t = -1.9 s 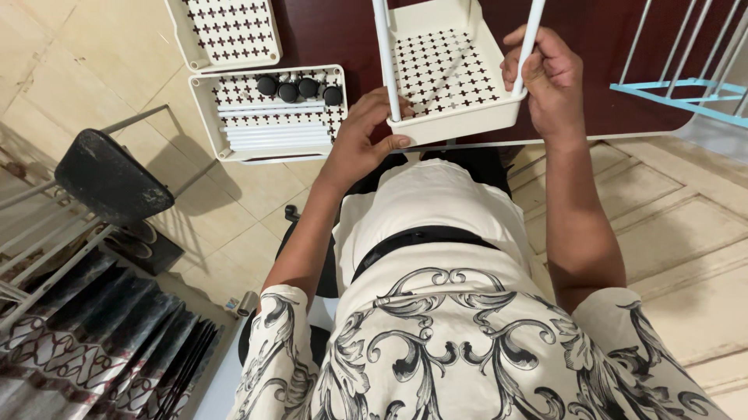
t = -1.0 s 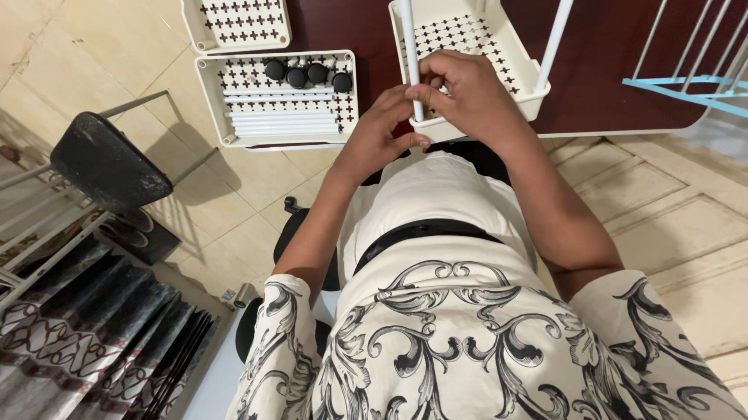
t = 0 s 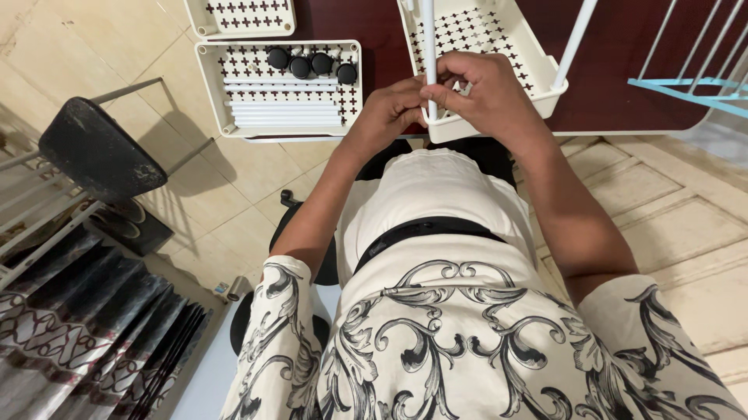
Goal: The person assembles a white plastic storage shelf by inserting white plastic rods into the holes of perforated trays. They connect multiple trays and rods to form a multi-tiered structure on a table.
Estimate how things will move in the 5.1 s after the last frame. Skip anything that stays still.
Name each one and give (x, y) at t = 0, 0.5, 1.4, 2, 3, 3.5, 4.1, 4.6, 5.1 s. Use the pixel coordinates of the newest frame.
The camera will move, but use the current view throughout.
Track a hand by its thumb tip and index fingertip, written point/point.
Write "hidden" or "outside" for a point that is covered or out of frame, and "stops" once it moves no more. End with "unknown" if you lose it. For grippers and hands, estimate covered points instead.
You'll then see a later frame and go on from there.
white perforated tray with four rods: (479, 49) (480, 52) (482, 53) (471, 89) (462, 88) (463, 83) (464, 84) (489, 88) (503, 88)
left hand: (425, 117)/(435, 102) (427, 121)/(430, 110) (432, 119)/(433, 109) (413, 104)/(414, 91) (420, 94)/(430, 86) (420, 90)/(424, 72) (387, 92)/(377, 61) (389, 87)/(395, 80) (406, 105)/(406, 97)
right hand: (423, 92)/(432, 81) (423, 94)/(435, 85) (426, 100)/(440, 93) (495, 91)/(494, 82) (549, 41)/(543, 32) (555, 36)/(556, 15) (459, 36)/(457, 18) (390, 20)/(391, 25) (411, 31)/(410, 36)

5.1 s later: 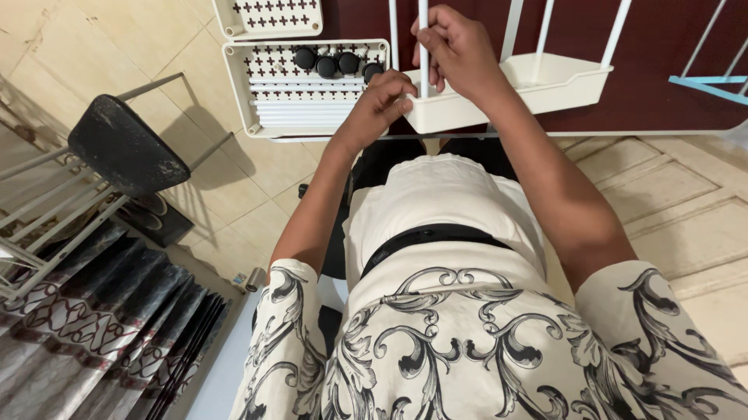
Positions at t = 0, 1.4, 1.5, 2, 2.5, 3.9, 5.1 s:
left hand: (412, 106)/(413, 98) (417, 137)/(423, 127) (418, 137)/(423, 127) (418, 137)/(423, 127) (417, 134)/(422, 127) stops
right hand: (417, 32)/(416, 37) (458, 75)/(446, 78) (456, 73)/(445, 76) (451, 72)/(443, 76) (449, 71)/(439, 76) (460, 64)/(453, 67) (461, 65)/(453, 70)

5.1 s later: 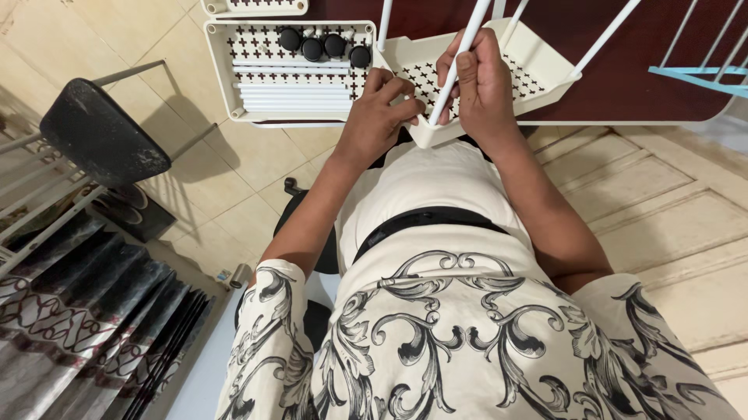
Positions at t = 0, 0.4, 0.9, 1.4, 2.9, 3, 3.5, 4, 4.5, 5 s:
white perforated tray with four rods: (512, 79) (509, 83) (504, 67) (502, 42) (468, 36) (469, 30) outside outside outside outside
left hand: (417, 120)/(420, 111) (419, 118)/(422, 107) (420, 111)/(423, 101) (405, 91)/(412, 77) (382, 25)/(378, 23) (382, 16)/(380, 14) outside outside outside outside
right hand: (461, 50)/(451, 55) (460, 51)/(451, 56) (454, 61)/(448, 62) (419, 34)/(419, 27) (576, 4)/outside outside outside outside outside outside

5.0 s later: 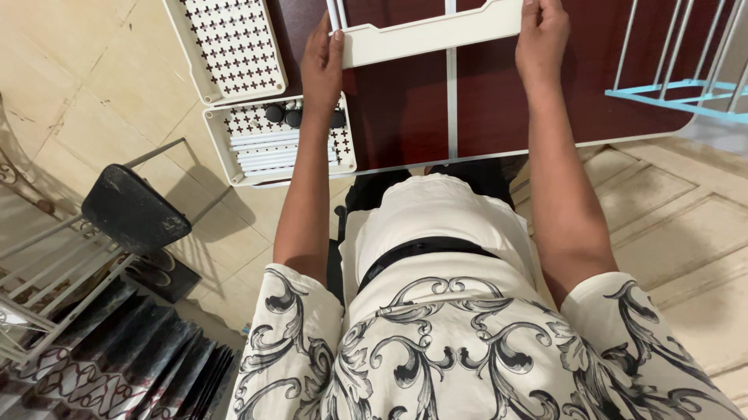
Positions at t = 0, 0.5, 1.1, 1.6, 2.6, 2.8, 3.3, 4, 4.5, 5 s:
white perforated tray with four rods: (432, 35) (521, 191) stops
white plastic rod: hidden hidden hidden hidden hidden hidden hidden (411, 191) (456, 194) (553, 199)
left hand: (338, 33)/(328, 10) (351, 74)/(344, 50) (390, 140)/(383, 119) (405, 167)/(401, 152) (359, 175)/(361, 159) (356, 172)/(358, 162) (350, 171)/(355, 161) (384, 165)/(388, 157) (378, 146)/(381, 135) (419, 117)/(426, 100)
right hand: outside/(527, 11) (539, 42)/(544, 17) (470, 124)/(466, 107) (455, 155)/(449, 141) (430, 162)/(425, 157) (429, 161)/(425, 157) (421, 164)/(416, 156) (402, 168)/(400, 157) (437, 151)/(438, 143) (506, 129)/(511, 116)

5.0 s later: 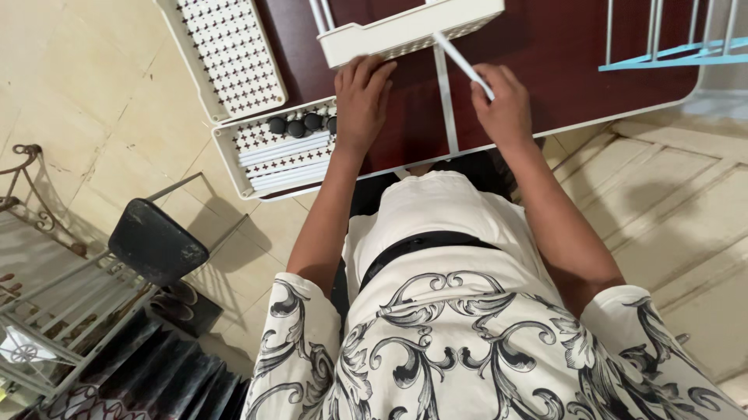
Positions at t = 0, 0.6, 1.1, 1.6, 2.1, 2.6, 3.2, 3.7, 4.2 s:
white perforated tray with four rods: (411, 28) (437, 14) (420, 17) (403, 16) (390, 12) (383, 11) (393, 79) stops
white plastic rod: (479, 81) (524, 72) (513, 67) (494, 72) (485, 71) (481, 74) (491, 101) stops
left hand: (388, 82)/(391, 63) (409, 48)/(410, 5) (430, 41)/outside (424, 43)/outside (426, 43)/outside (426, 43)/outside (398, 85)/(396, 47) (367, 146)/(364, 120) (346, 175)/(346, 159)
right hand: (474, 82)/(475, 67) (502, 82)/(503, 69) (495, 80)/(495, 68) (487, 79)/(477, 70) (490, 73)/(475, 74) (492, 68)/(481, 58) (471, 82)/(468, 57) (405, 135)/(397, 122) (379, 166)/(373, 158)

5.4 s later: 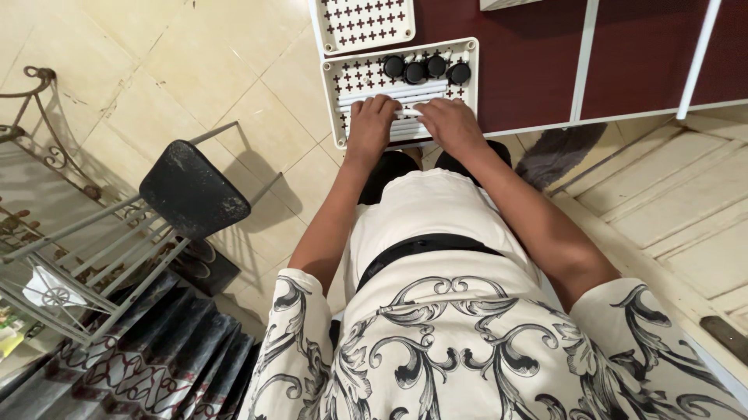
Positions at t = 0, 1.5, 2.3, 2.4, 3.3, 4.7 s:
white perforated tray with four rods: (508, 2) outside outside outside outside outside
white plastic rod: (409, 112) (464, 64) (485, 85) (484, 88) (488, 64) (492, 69)
left hand: (393, 115)/(398, 107) outside outside outside outside outside
right hand: (420, 119)/(417, 108) (465, 72)/(460, 70) (477, 75)/(475, 70) (474, 76)/(473, 70) (482, 60)/(483, 47) (481, 57)/(487, 41)

